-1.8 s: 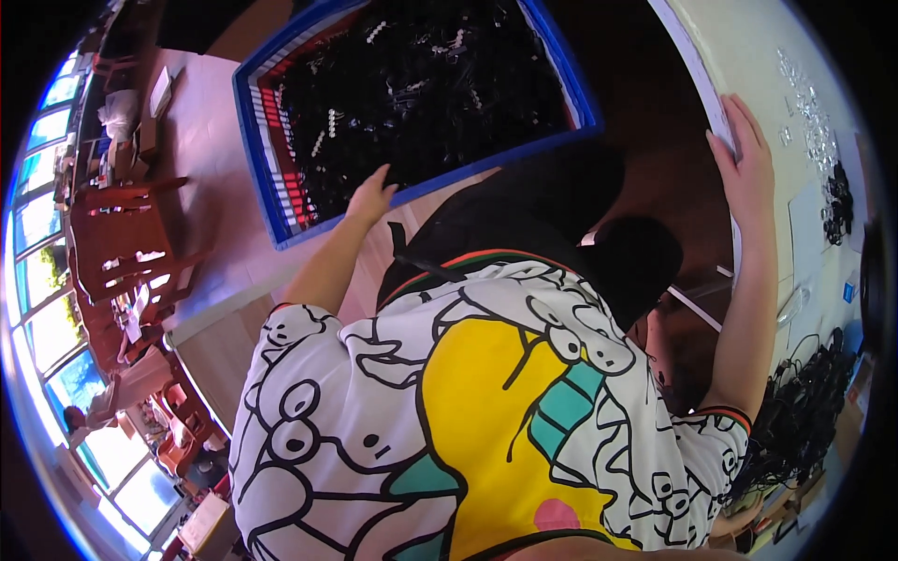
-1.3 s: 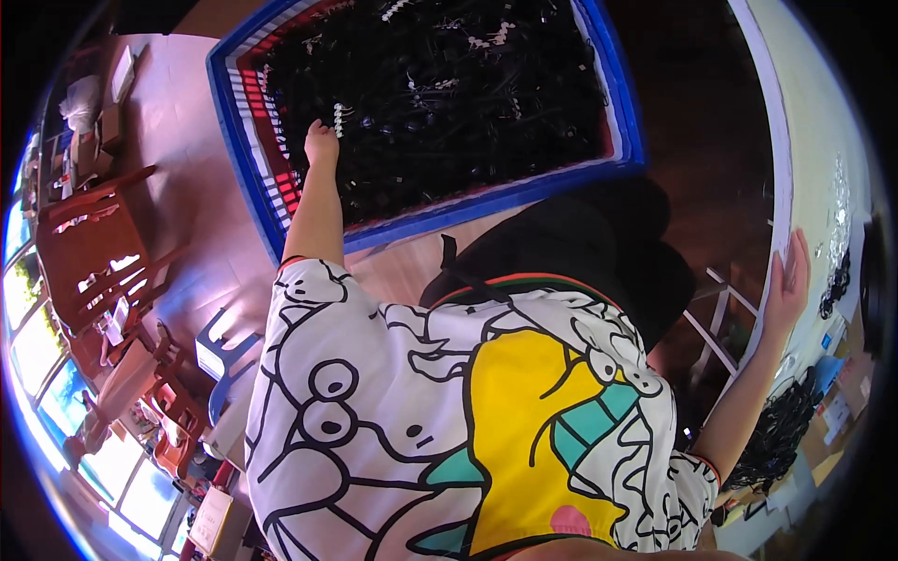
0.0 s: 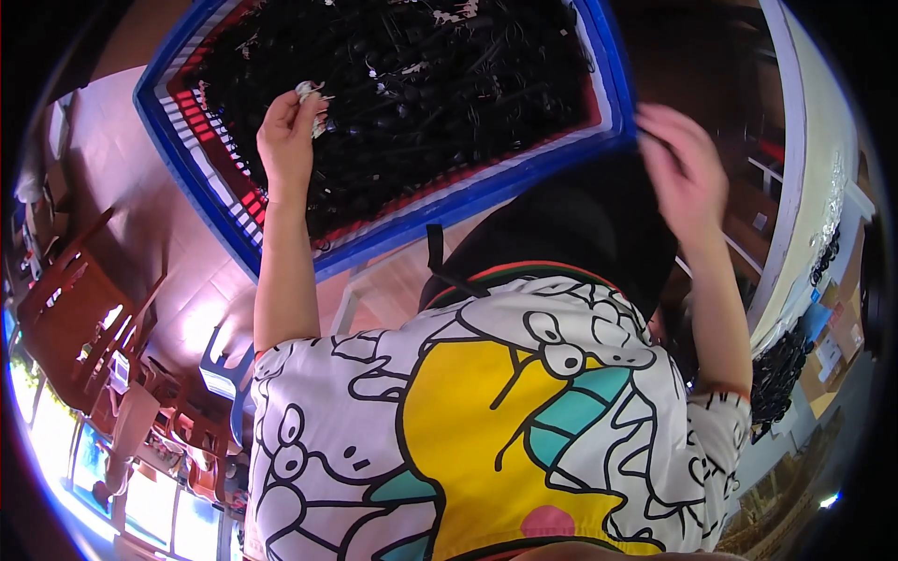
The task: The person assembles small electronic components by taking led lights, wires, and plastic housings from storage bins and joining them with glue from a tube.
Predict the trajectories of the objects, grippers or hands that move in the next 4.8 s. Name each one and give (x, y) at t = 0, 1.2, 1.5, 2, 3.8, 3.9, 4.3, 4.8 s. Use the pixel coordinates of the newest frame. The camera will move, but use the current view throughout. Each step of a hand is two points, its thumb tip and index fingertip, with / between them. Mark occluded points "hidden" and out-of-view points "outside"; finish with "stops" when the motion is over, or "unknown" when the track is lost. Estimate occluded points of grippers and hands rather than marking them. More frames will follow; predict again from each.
black wire bundle with LED strip: (314, 112) (571, 51) (641, 50) (695, 59) hidden hidden hidden hidden
left hand: (313, 95)/(311, 89) (484, 42)/(498, 2) (538, 95)/(543, 11) (579, 51)/outside unknown
right hand: (652, 142)/(648, 122) (637, 30)/(638, 46) (711, 21)/(704, 31) (710, 11)/(706, 30) (793, 233)/(793, 223) (793, 236)/(792, 225) (805, 231)/(802, 218) (801, 221)/(798, 207)

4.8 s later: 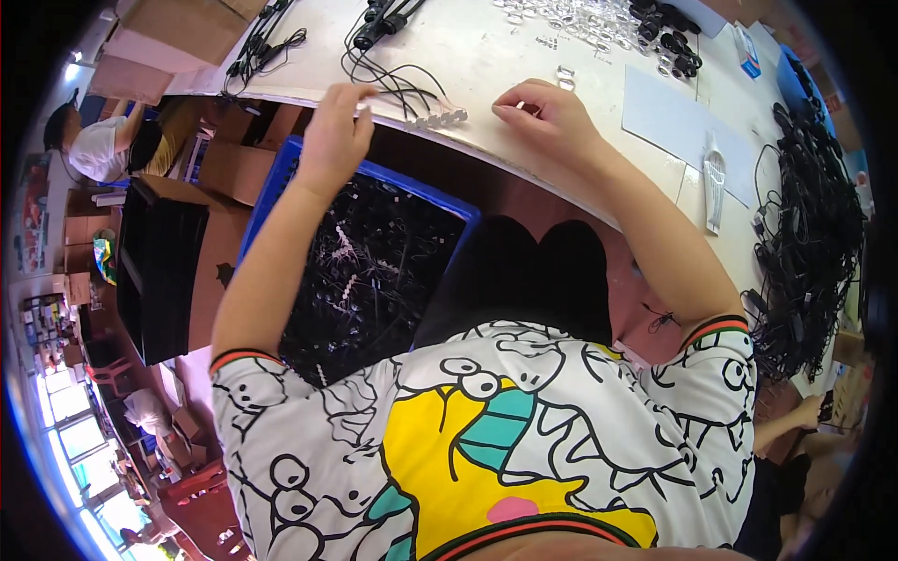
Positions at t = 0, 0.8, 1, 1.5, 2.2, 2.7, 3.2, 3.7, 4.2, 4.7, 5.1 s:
left hand: (368, 110)/(375, 92) (414, 101)/(397, 91) (415, 101)/(403, 92) (418, 94)/(411, 91) (407, 90)/(400, 86) (418, 89)/(413, 85) (407, 96)/(412, 87) (421, 92)/(422, 86) (400, 90)/(401, 79) (404, 91)/(410, 91) (409, 96)/(419, 99)
right hand: (501, 114)/(498, 109) (439, 101)/(442, 102) (444, 100)/(444, 105) (448, 87)/(448, 97) (438, 82)/(445, 80) (442, 83)/(451, 88) (434, 90)/(439, 89) (440, 90)/(452, 91) (454, 66)/(450, 58) (430, 94)/(433, 99) (435, 90)/(434, 103)

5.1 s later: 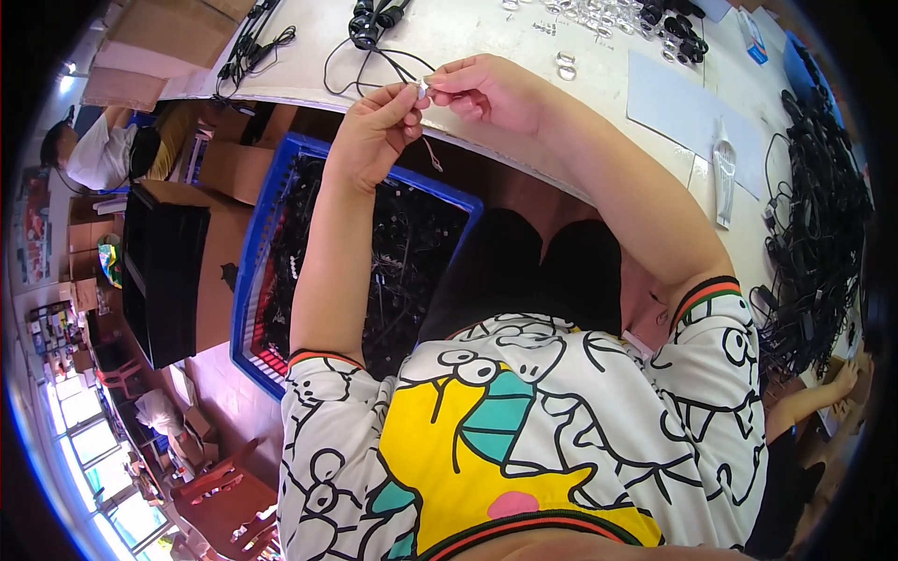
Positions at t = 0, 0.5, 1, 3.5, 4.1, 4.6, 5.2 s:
black wire bundle with LED strip: (369, 25) (386, 5) (419, 91) (419, 91) (419, 91) (419, 91) hidden
black wire bundle with LED strip: (293, 265) (293, 265) (293, 265) (293, 265) (315, 374) (286, 368) (291, 357)
left hand: (409, 88)/(419, 91) (413, 93)/(413, 98) (315, 50)/(312, 37) (397, 294)/(397, 286) (342, 368)/(331, 374) (326, 348)/(325, 347) (330, 330)/(319, 312)
right hand: (436, 81)/(435, 94) (434, 86)/(445, 91) (441, 55)/(443, 37) (525, 30)/(513, 12) unknown

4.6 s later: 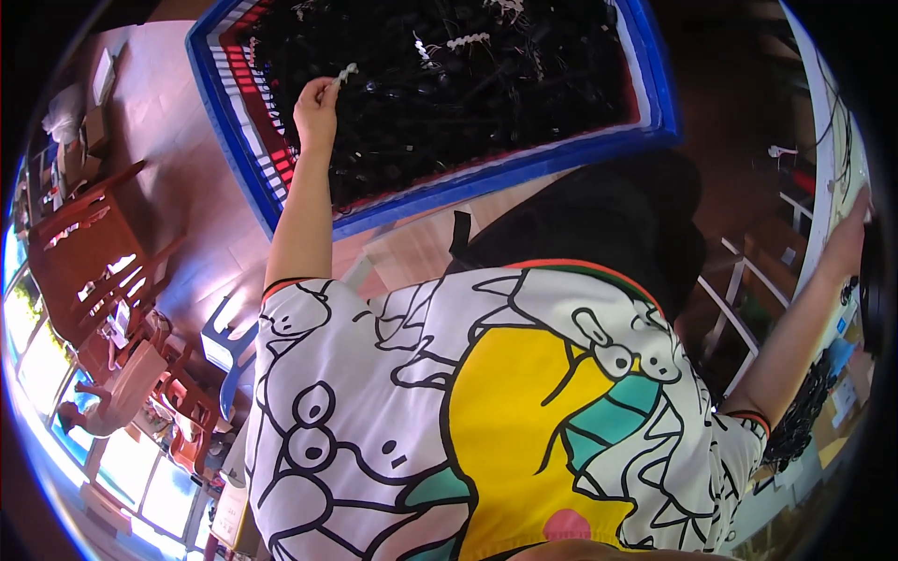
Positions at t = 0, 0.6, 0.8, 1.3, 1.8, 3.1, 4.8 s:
black wire bundle with LED strip: (344, 77) (460, 73) (480, 52) (527, 37) hidden (554, 41) hidden
left hand: (338, 86)/(334, 84) (427, 72)/(425, 36) (413, 131)/(399, 44) (530, 44)/(531, 63) unknown

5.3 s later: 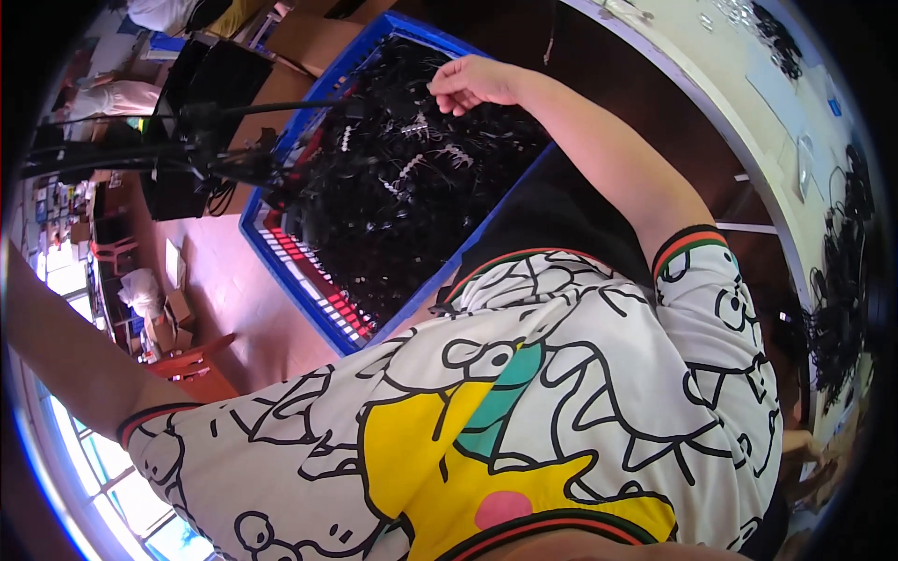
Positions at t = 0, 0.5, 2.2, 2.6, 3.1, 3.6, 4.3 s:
black wire bundle with LED strip: hidden (147, 103) outside outside outside outside outside
right hand: (431, 89)/(435, 95) (426, 60)/(429, 30) unknown

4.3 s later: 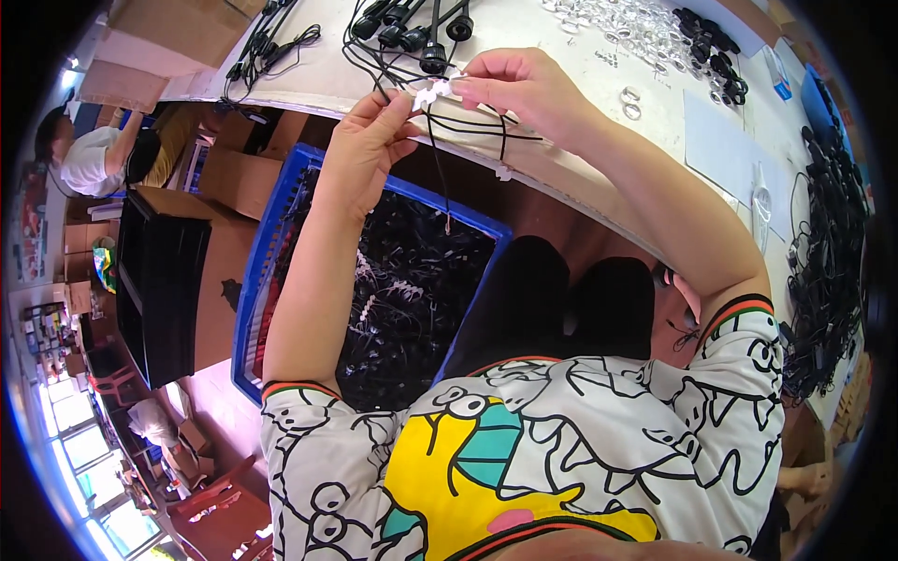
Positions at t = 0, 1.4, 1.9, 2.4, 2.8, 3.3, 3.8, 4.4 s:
left hand: (400, 98)/(408, 95) (417, 94)/(424, 91) (426, 96)/(437, 93) (422, 91)/(433, 87) (420, 97)/(430, 96) (427, 107)/(438, 110) (415, 103)/(425, 107) (422, 118)/(431, 123)
right hand: (458, 88)/(460, 98) (481, 59)/(480, 61) (462, 81)/(468, 105) (473, 71)/(479, 61) (448, 103)/(451, 109) (457, 106)/(466, 117) (450, 102)/(450, 92) (448, 114)/(452, 122)

